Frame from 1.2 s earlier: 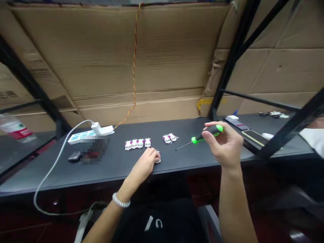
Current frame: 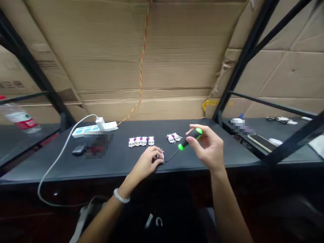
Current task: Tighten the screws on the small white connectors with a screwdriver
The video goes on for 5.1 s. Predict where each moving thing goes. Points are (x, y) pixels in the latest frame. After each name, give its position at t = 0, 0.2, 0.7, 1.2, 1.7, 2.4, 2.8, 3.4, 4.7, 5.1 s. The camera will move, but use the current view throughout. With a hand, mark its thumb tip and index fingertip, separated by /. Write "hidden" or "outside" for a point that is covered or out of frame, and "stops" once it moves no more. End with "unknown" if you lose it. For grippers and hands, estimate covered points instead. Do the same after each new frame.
green and black screwdriver: (185, 144) (182, 143) (178, 143) (177, 143) (175, 143) (164, 141) (165, 141) (167, 142) (162, 143) (162, 142)
right hand: (186, 138)/(189, 128) (183, 138)/(186, 127) (178, 139)/(180, 129) (177, 139)/(180, 129) (176, 138)/(178, 125) (165, 135)/(159, 122) (170, 134)/(163, 121) (169, 136)/(166, 125) (162, 138)/(156, 127) (163, 137)/(157, 124)

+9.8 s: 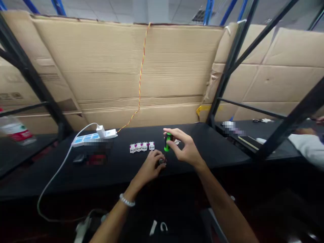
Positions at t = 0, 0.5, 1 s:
green and black screwdriver: (167, 146) (168, 146) (186, 146)
small white and magenta connector: (162, 161) (162, 162) (160, 148)
left hand: (165, 165)/(166, 164) (165, 165)/(166, 164) (160, 150)/(164, 148)
right hand: (168, 141)/(163, 131) (167, 140)/(164, 132) (189, 139)/(191, 130)

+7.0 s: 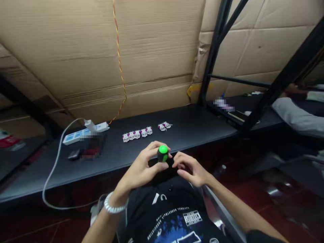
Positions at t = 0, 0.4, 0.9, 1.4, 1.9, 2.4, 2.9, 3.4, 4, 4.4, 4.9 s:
green and black screwdriver: (163, 157) (187, 137) (202, 114) (201, 116) (202, 116) (200, 117) (185, 125) (176, 132) (166, 139) stops
small white and magenta connector: (162, 127) (162, 127) (162, 127) (155, 141) stops
left hand: (169, 162)/(170, 158) (178, 140)/(184, 127) (162, 131)/(165, 128) (161, 134)/(163, 132) (162, 129)/(164, 128) (157, 126)/(162, 126) (156, 133)/(159, 134) (153, 136)/(153, 138) (153, 138)/(153, 142) (152, 139)/(151, 142) (152, 137)/(151, 139)
right hand: (178, 172)/(174, 168) (178, 137)/(181, 132) (211, 105)/(216, 93) (208, 106)/(212, 94) (209, 107)/(212, 95) (205, 109)/(208, 96) (188, 117)/(187, 104) (176, 126)/(168, 118) (153, 140)/(156, 140) (150, 142)/(153, 141) (151, 139)/(151, 140)

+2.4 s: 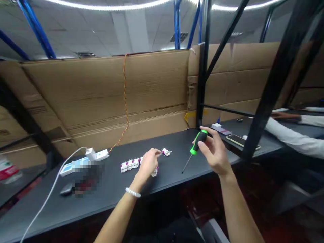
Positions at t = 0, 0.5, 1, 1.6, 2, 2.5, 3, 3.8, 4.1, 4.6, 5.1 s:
green and black screwdriver: (195, 149) (181, 158) (173, 165) (164, 173) (162, 175) (163, 174) (163, 178) (163, 173) (163, 172) (164, 171) (169, 173)
left hand: (157, 155)/(161, 155) (155, 164)/(158, 165) (151, 168)/(152, 169) (151, 172)/(152, 175) (149, 173)/(149, 175) (149, 171)/(149, 173) (150, 170)/(152, 173) (150, 171)/(152, 174) (150, 171)/(154, 174) stops
right hand: (198, 142)/(200, 129) (183, 149)/(182, 136) (173, 159)/(166, 150) (151, 174)/(154, 173) (148, 176)/(151, 175) (149, 173)/(148, 173) (157, 174)/(153, 173) (156, 174)/(157, 177) (156, 173)/(158, 176) (157, 172)/(158, 173) (161, 174)/(155, 173)

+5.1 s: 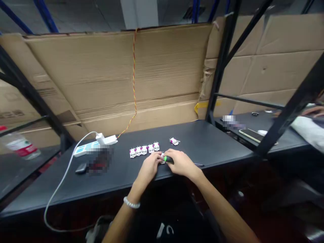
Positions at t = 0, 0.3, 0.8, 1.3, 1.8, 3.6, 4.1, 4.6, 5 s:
green and black screwdriver: (177, 161) (177, 161) (176, 162) (176, 161) (177, 161) (119, 154) (155, 137) (164, 143) (166, 143)
right hand: (169, 162)/(163, 160) (170, 163)/(162, 161) (169, 164)/(163, 162) (168, 164)/(163, 162) (167, 163)/(163, 161) (113, 164)/(107, 160) (146, 135)/(142, 131) (160, 137)/(160, 131) (162, 138)/(162, 131)

